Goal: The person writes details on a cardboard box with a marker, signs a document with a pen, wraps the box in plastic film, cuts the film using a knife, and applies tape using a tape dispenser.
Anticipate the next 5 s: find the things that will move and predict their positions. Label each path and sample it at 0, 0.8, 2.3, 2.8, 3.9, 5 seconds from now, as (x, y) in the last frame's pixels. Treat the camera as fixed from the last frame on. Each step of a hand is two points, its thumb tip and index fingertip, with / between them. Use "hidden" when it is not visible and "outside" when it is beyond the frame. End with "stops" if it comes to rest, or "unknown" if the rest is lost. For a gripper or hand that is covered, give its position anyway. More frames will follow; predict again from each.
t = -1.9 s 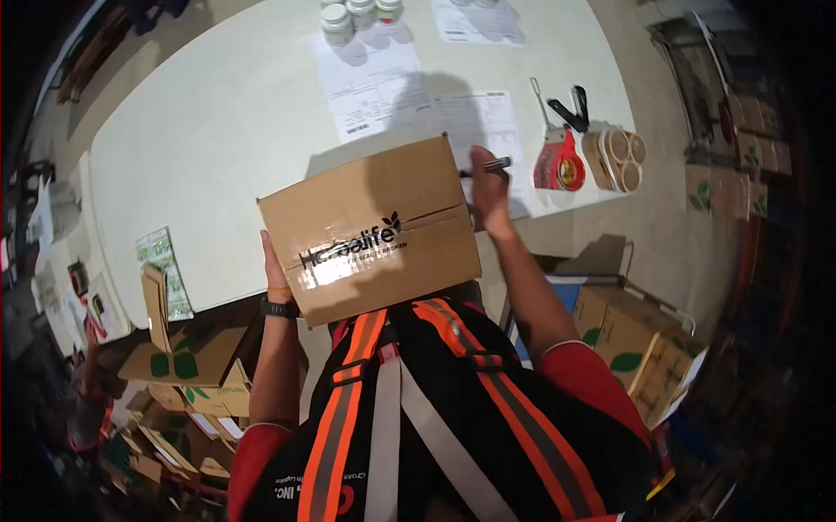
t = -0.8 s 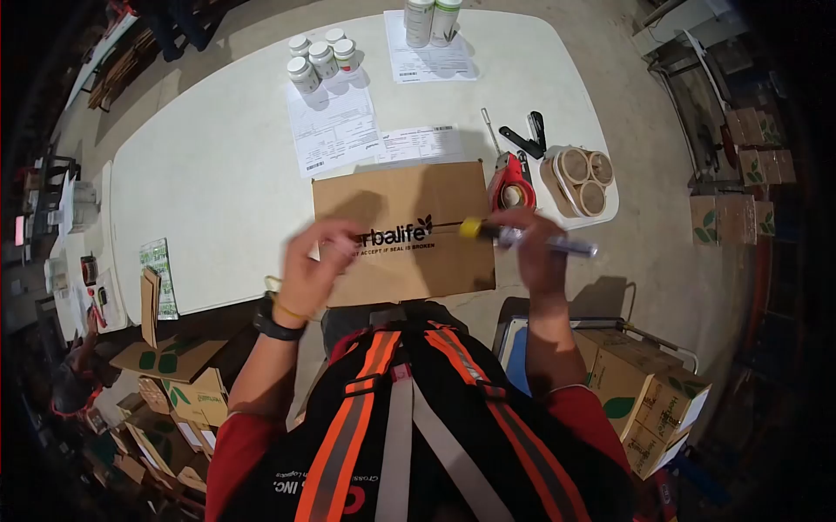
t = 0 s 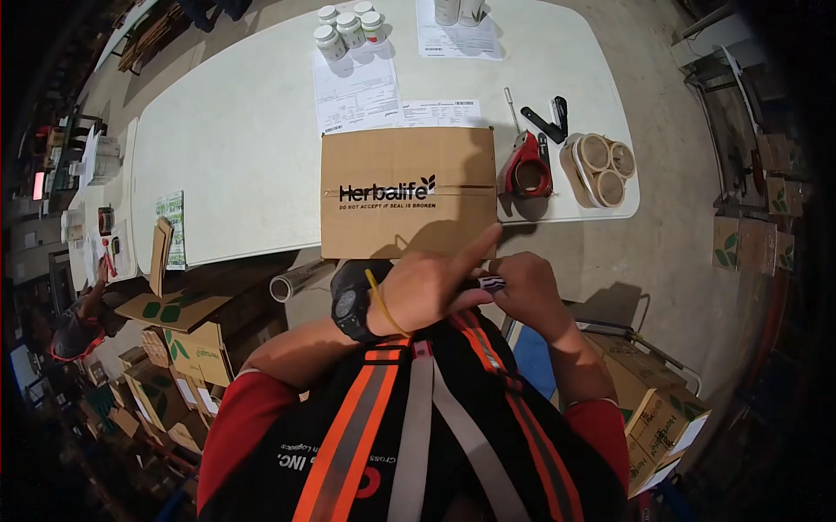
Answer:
marker with yellow and black cap: (489, 283) (554, 260) (401, 126) (402, 126) (422, 126) (431, 129)
left hand: (484, 295)/(489, 221) (325, 162)/(333, 151) unknown
right hand: (491, 282)/(498, 275) (552, 235)/(550, 216) (373, 133)/(374, 124) (374, 133)/(373, 126) (391, 135)/(389, 131) (401, 135)/(401, 129)

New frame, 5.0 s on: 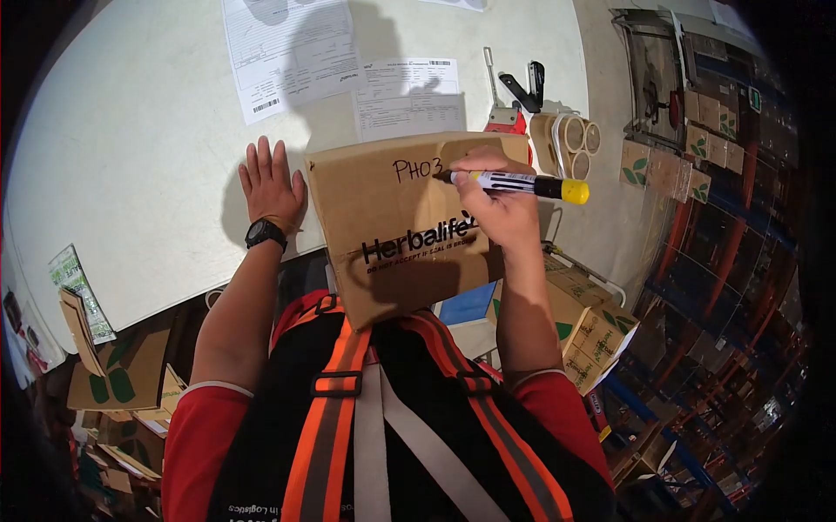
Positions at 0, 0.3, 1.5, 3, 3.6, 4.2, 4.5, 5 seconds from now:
marker with yellow and black cap: (511, 183) (520, 182) (534, 186) (546, 185) (558, 187) (584, 186) (510, 228) (502, 214)
right hand: (457, 175)/(457, 166) (471, 171)/(470, 157) (486, 174)/(487, 164) (507, 168)/(504, 156) (511, 171)/(512, 166) (552, 168)/(549, 159) (464, 220)/(461, 203) (446, 203)/(447, 195)

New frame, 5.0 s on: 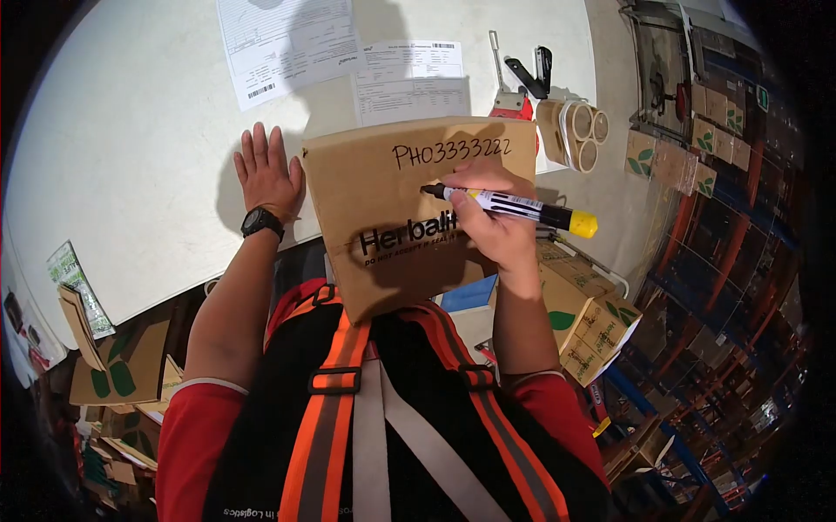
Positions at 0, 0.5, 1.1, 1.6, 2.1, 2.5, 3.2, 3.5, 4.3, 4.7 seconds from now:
marker with yellow and black cap: (509, 205) (514, 201) (525, 198) (523, 198) (535, 197) (534, 195) (569, 183) (552, 224) (488, 315) (501, 305)
right hand: (449, 192)/(451, 183) (457, 192)/(455, 178) (470, 188)/(472, 178) (467, 186)/(469, 176) (482, 187)/(481, 181) (483, 185)/(483, 179) (524, 169)/(520, 164) (543, 225)/(525, 210) (445, 298)/(440, 288) (455, 285)/(456, 284)

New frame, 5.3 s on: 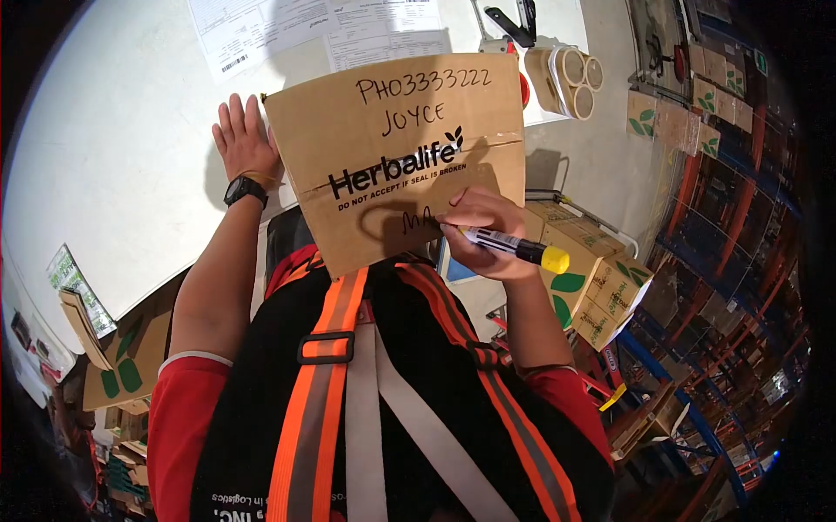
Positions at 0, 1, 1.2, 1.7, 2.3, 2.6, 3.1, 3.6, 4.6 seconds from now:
marker with yellow and black cap: (502, 241) (519, 224) (517, 228) (524, 218) (546, 207) (525, 201) (516, 178) (598, 123) (596, 75)
left hand: (271, 125)/(252, 96) (272, 124)/(252, 97) (271, 125)/(250, 97) (271, 125)/(251, 97) (272, 123)/(251, 96) (272, 123)/(251, 95) (226, 131)/(243, 140) (616, 226)/(599, 232) (573, 218)/(570, 193)
right hand: (453, 223)/(449, 217) (475, 217)/(473, 208) (474, 221)/(470, 212) (484, 208)/(482, 203) (533, 180)/(545, 152) (520, 167)/(540, 141) (552, 168)/(563, 149) (649, 160)/(667, 143) (636, 110)/(636, 102)

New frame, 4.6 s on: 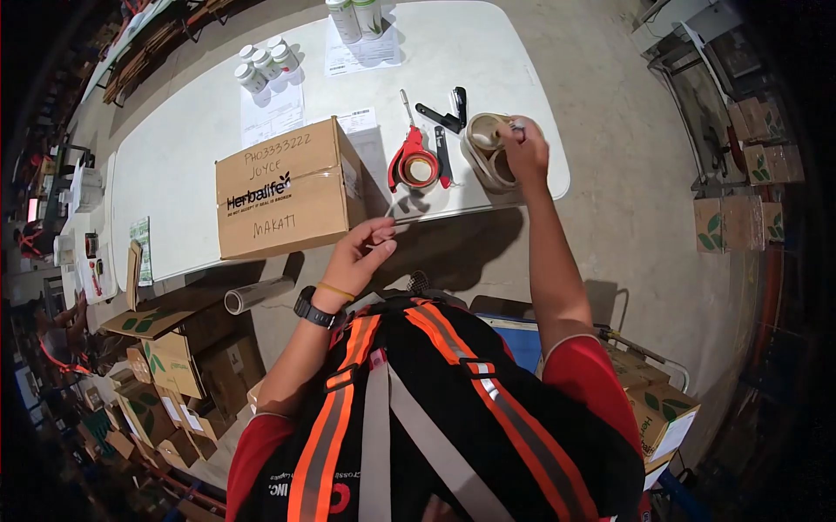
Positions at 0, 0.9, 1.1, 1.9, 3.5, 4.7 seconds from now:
brown Herbalife cardboard box: (287, 189) (258, 195) (216, 204) (212, 194) stops
marker with yellow and black cap: (512, 129) hidden hidden (479, 125) hidden hidden
printed white document with barcode: (364, 147) (364, 147) (364, 147) (352, 169) (196, 192) (263, 236)
left hand: (390, 247)/(390, 223) (218, 261)/(224, 256) (172, 240)/(190, 228) (327, 224)/(330, 198) (124, 264)/(117, 255) (188, 167)/(185, 158)
right hand: (511, 129)/(519, 124) (306, 159)/(308, 150) (261, 160)/(264, 149) (406, 113)/(413, 113) (362, 121)/(367, 128) (117, 249)/(117, 249)

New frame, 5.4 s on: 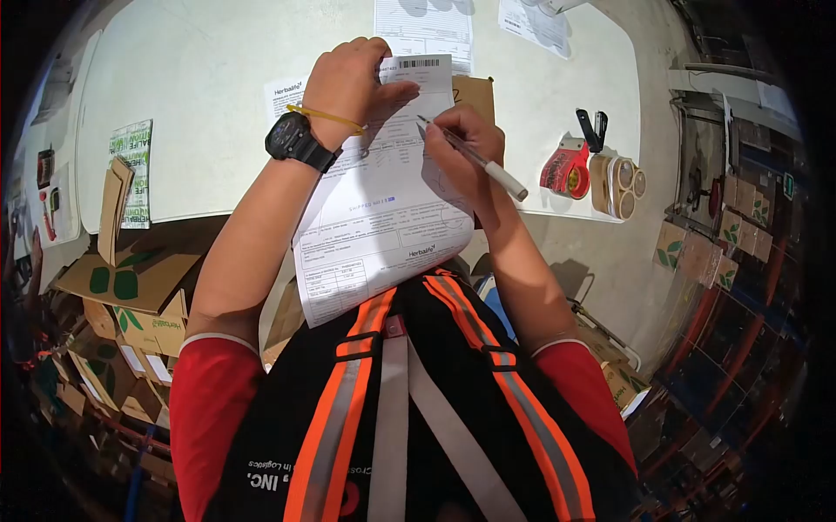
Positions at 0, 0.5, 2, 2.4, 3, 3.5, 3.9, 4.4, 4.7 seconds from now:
white ballpoint pen: (473, 157) (476, 153) (474, 152) (477, 151) (479, 151) (486, 150) (485, 150) (561, 178) (618, 157)
printed white document with barcode: (384, 193) (384, 193) (385, 190) (386, 189) (386, 187) (386, 187) (387, 187) (423, 173) (519, 109)
left hand: (408, 86)/(383, 63) (408, 87)/(381, 61) (412, 91)/(382, 64) (412, 88)/(385, 61) (413, 88)/(382, 65) (412, 88)/(384, 61) (411, 88)/(384, 63) (426, 51)/(412, 46) outside
right hand: (432, 130)/(439, 130) (433, 127)/(439, 130) (438, 129)/(445, 132) (439, 126)/(448, 132) (445, 126)/(452, 130) (448, 124)/(455, 128) (451, 123)/(456, 127) (542, 129)/(531, 123) (611, 138)/(615, 130)

